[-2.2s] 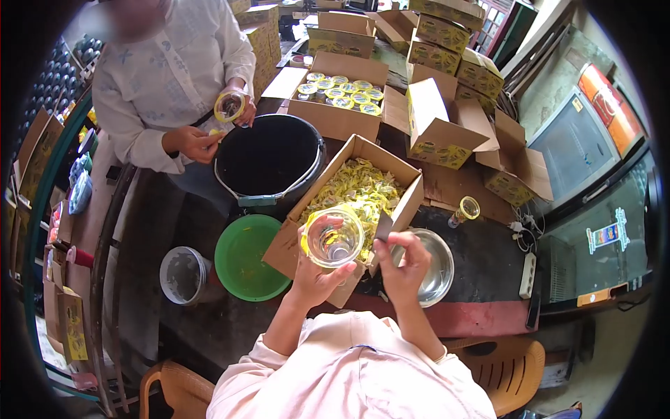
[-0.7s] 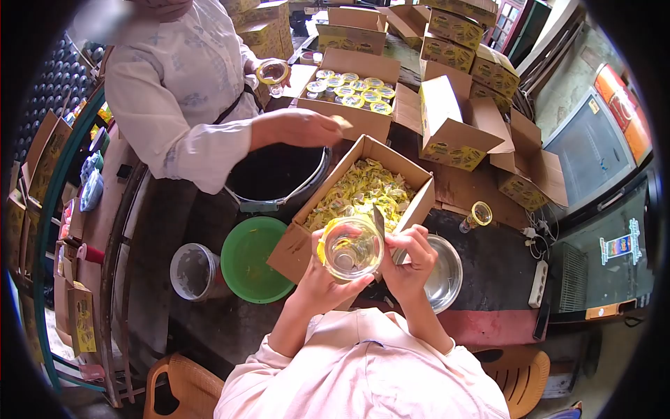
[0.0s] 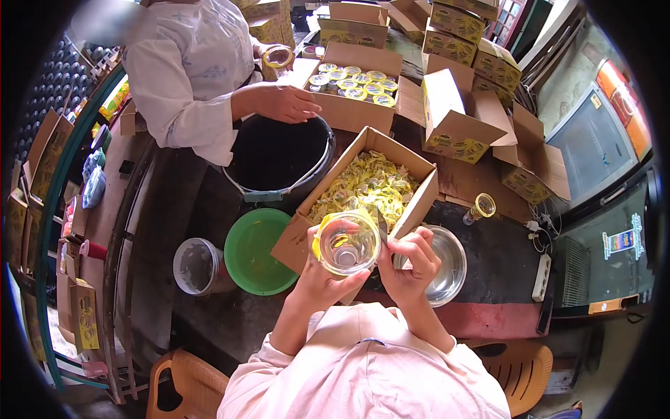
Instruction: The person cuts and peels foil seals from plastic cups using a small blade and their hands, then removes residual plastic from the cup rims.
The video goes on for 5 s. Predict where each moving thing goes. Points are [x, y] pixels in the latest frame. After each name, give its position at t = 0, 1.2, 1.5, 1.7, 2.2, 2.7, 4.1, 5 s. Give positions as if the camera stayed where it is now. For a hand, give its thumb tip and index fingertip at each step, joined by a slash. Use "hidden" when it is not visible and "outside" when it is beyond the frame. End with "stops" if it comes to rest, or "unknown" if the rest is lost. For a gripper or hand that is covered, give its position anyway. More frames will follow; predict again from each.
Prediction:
clear plastic cup: [348, 244] [351, 233] [354, 231] [353, 235] [349, 235] [358, 240] [353, 241] [352, 233]
small metal blade: [383, 229] [381, 213] [386, 216] [384, 214] [379, 218] [385, 215] [383, 220] [385, 221]
left hand: [370, 275]/[345, 225] [366, 264]/[356, 216] [368, 261]/[356, 212] [370, 266]/[356, 212] [370, 255]/[358, 216] [369, 266]/[360, 218] [371, 265]/[358, 223] [371, 255]/[357, 210]
right hand: [379, 242]/[387, 247] [380, 228]/[386, 226] [383, 228]/[389, 228] [384, 227]/[390, 228] [379, 232]/[386, 232] [385, 231]/[391, 231] [383, 236]/[389, 235] [384, 236]/[390, 237]

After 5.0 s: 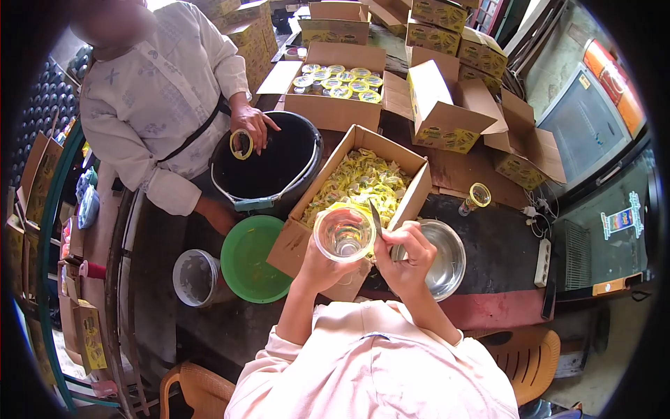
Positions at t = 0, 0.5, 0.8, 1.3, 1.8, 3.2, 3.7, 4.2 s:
left hand: [366, 257]/[347, 212] [364, 259]/[348, 215] [368, 260]/[348, 214] [367, 268]/[361, 238] [361, 264]/[343, 224] [363, 257]/[351, 215] stops

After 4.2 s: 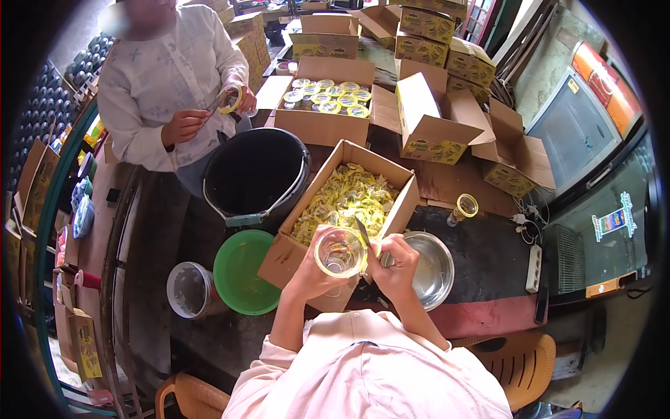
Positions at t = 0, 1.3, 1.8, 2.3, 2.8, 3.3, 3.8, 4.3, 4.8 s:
clear plastic cup: [340, 253] [334, 242] [326, 234] [323, 228] [328, 230] [330, 233] [314, 222] [325, 223] [328, 227]
small metal blade: [363, 234] [349, 230] [366, 217] [347, 223] [349, 216] [345, 224] [366, 217] [359, 209] [354, 214]
left hand: [354, 276]/[338, 228] [346, 260]/[327, 223] [339, 249]/[319, 217] [339, 243]/[313, 212] [340, 245]/[317, 213] [344, 250]/[318, 217] [335, 237]/[307, 204] [345, 244]/[325, 216] [351, 246]/[318, 220]
right hand: [368, 249]/[372, 247] [365, 238]/[366, 240] [367, 224]/[370, 222] [362, 235]/[362, 235] [361, 230]/[362, 226] [359, 239]/[359, 234] [369, 227]/[371, 225] [354, 227]/[361, 226] [355, 230]/[360, 229]

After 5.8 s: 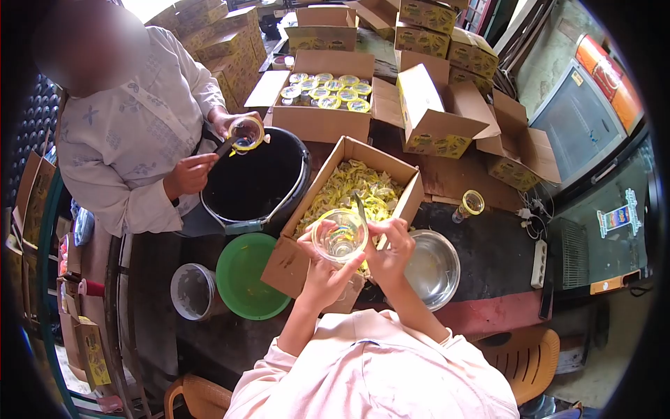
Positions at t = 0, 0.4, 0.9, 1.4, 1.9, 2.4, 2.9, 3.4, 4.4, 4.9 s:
clear plastic cup: [340, 237] [333, 230] [339, 233] [329, 238] [326, 231] [328, 236] [330, 241] [336, 247] [335, 242] [333, 242]
small metal blade: [361, 212] [362, 217] [362, 205] [364, 227] [364, 215] [357, 219] [356, 223] [357, 224] [371, 222] [358, 231]
left hand: [358, 257]/[330, 227] [349, 249]/[341, 228] [356, 254]/[345, 229] [326, 238]/[315, 211] [343, 250]/[320, 215] [352, 253]/[325, 214] [352, 259]/[329, 220] [357, 267]/[338, 228] [336, 258]/[332, 219] [340, 259]/[324, 218]
right hand: [365, 229]/[370, 229] [364, 233]/[369, 235] [364, 226]/[369, 225] [373, 234]/[372, 228] [366, 230]/[370, 222] [362, 234]/[363, 231] [363, 238]/[364, 234] [365, 239]/[368, 236] [373, 241]/[376, 237] [365, 244]/[367, 245]

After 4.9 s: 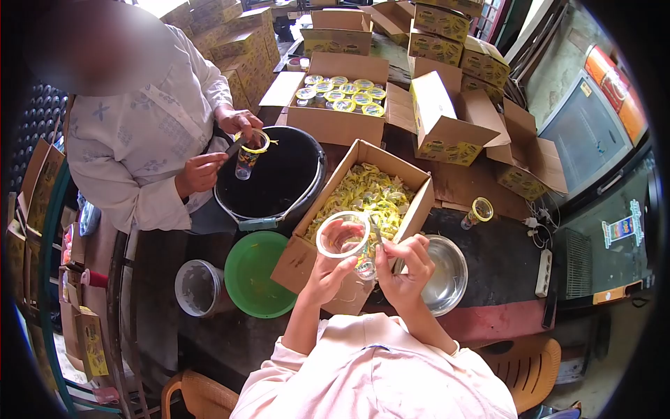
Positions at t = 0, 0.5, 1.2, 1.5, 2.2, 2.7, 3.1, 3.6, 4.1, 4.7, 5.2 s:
clear plastic cup: [350, 243] [346, 241] [349, 241] [348, 240] [351, 242] [352, 246] [352, 250] [356, 260] [342, 247] stops
small metal blade: [376, 233] [378, 247] [384, 226] [381, 231] [378, 228] [383, 232] [380, 233] [377, 230] [389, 229] [366, 245] [372, 236]
left hand: [356, 260]/[341, 219] [357, 265]/[336, 224] [359, 263]/[339, 223] [357, 264]/[334, 223] [355, 265]/[338, 224] [365, 271]/[344, 229] [373, 272]/[352, 229] [374, 284]/[357, 239] [353, 272]/[336, 219] [369, 269]/[333, 222] [369, 264]/[333, 221]
right hand: [382, 246]/[384, 246] [383, 249]/[382, 252] [385, 238]/[391, 241] [380, 243]/[384, 245] [381, 241]/[386, 241] [385, 242]/[391, 241] [384, 247]/[388, 245] [384, 245]/[387, 247] [391, 244]/[396, 244] [375, 259]/[377, 261] [373, 247]/[376, 250]

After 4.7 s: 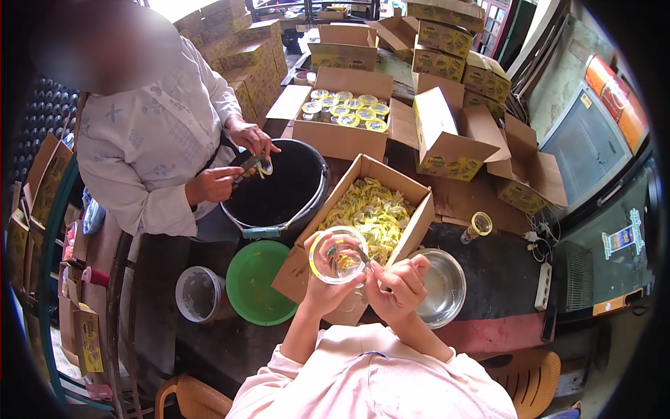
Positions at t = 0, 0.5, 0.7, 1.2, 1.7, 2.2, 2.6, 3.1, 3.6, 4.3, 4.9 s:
clear plastic cup: [339, 257] [341, 254] [341, 251] [340, 247] [344, 257] [328, 255] [314, 281] [308, 311] stops
small metal blade: [363, 256] [369, 244] [369, 240] [366, 227] [366, 226] [372, 236] [380, 264] [385, 279] [399, 295] [363, 292] [365, 301]
left hand: [366, 278]/[333, 233] [367, 274]/[333, 231] [364, 270]/[331, 230] [361, 265]/[329, 227] [361, 278]/[335, 236] [349, 276]/[324, 234] [311, 285]/[302, 254] [302, 309]/[300, 284] stops
right hand: [372, 269]/[373, 270] [370, 258]/[373, 260] [371, 251]/[374, 255] [369, 246]/[372, 249] [372, 246]/[375, 247] [375, 254]/[381, 252] [381, 269]/[388, 257] [386, 280]/[392, 275] [400, 302]/[403, 295] [366, 299]/[376, 297] [375, 281]/[387, 275]

